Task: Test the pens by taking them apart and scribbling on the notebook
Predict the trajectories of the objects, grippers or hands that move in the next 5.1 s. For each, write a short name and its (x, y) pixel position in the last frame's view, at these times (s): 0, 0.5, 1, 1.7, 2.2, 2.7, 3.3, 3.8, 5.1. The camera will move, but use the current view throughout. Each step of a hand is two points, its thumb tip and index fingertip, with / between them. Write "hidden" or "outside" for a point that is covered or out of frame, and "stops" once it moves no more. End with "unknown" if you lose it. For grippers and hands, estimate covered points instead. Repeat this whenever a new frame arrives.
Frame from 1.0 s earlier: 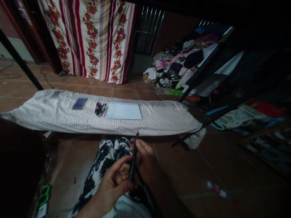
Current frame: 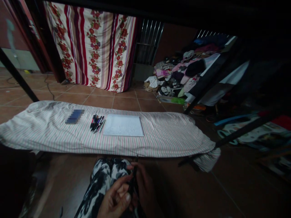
black pen: (134, 179) (141, 144) (144, 122) (136, 113) (135, 114) (135, 115) (138, 114) (140, 113) (152, 127)
left hand: (129, 194)/(133, 177) (127, 151)/(129, 149) (130, 128)/(133, 127) (131, 130)/(132, 124) (132, 131)/(133, 125) (133, 131)/(132, 125) (133, 130)/(132, 125) (132, 130)/(132, 125) (133, 132)/(135, 129)

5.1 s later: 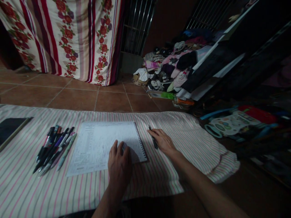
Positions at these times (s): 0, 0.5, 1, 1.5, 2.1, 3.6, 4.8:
purple pen: (59, 142) (59, 142) (59, 142) (59, 142) (59, 142) (56, 142) (108, 146)
left hand: (125, 155)/(129, 148) (125, 156)/(128, 148) (119, 160)/(124, 152) (95, 155)/(98, 149) (59, 156)/(64, 150) (43, 159)/(42, 155) (86, 168)/(92, 163)
right hand: (157, 138)/(148, 132) (161, 138)/(151, 131) (154, 137)/(152, 131) (110, 158)/(106, 152) (70, 188)/(62, 183) (80, 183)/(71, 181) (100, 156)/(95, 155)

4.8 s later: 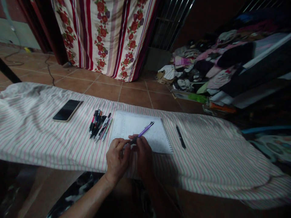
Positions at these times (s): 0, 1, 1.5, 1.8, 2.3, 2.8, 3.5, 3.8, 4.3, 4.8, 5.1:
purple pen: (141, 133) (129, 133) (131, 135) stops
left hand: (128, 145)/(131, 142) (137, 134)/(136, 131) (142, 136)/(139, 132) (144, 136)/(141, 133) (143, 137)/(140, 134) (141, 135)/(139, 133) (140, 135)/(137, 132) (141, 136)/(138, 133) stops
right hand: (139, 138)/(133, 137) (145, 136)/(142, 135) unknown

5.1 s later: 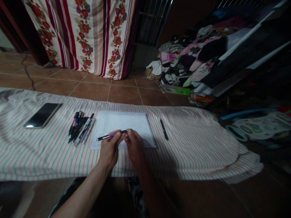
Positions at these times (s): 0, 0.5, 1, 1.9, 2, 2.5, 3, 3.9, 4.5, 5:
purple pen: (111, 135) (111, 135) (112, 135) (113, 135) (113, 135) (113, 135) (114, 135) (115, 136) (115, 136) (120, 134)
right hand: (130, 130)/(127, 132) (134, 129)/(132, 129) (140, 133)/(139, 130) (139, 135)/(138, 131) (139, 134)/(139, 131) (142, 132)/(141, 128) (133, 131)/(130, 133) (135, 131)/(132, 136) (132, 132)/(129, 137) (133, 132)/(131, 139)

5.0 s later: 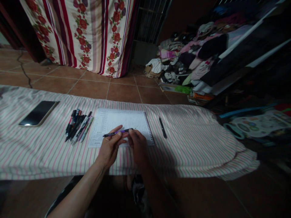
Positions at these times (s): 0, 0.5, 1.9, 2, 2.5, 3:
purple pen: (118, 133) (123, 136) (121, 137) stops
left hand: (122, 133)/(123, 127) (122, 138)/(122, 135) (124, 137)/(125, 144) (125, 137)/(126, 142) (125, 138)/(126, 144) (125, 138)/(126, 145)
right hand: (131, 130)/(129, 138) (130, 131)/(130, 137) (129, 129)/(125, 132) (129, 129)/(127, 134) (129, 131)/(127, 130) (126, 132)/(130, 131)

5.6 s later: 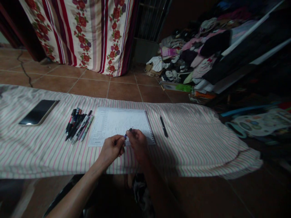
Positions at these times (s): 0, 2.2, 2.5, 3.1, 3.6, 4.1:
purple pen: (121, 139) (118, 139) (119, 137) (119, 135) (117, 134) (115, 135)
left hand: (125, 137)/(125, 145) (123, 138)/(125, 140) (122, 136)/(124, 135) (122, 134)/(124, 132) (128, 138)/(128, 132) (127, 136)/(129, 136)
right hand: (128, 131)/(129, 132) (141, 126)/(140, 126) (142, 126)/(140, 127) (141, 126)/(139, 127) (141, 126)/(137, 128) (139, 127)/(135, 129)

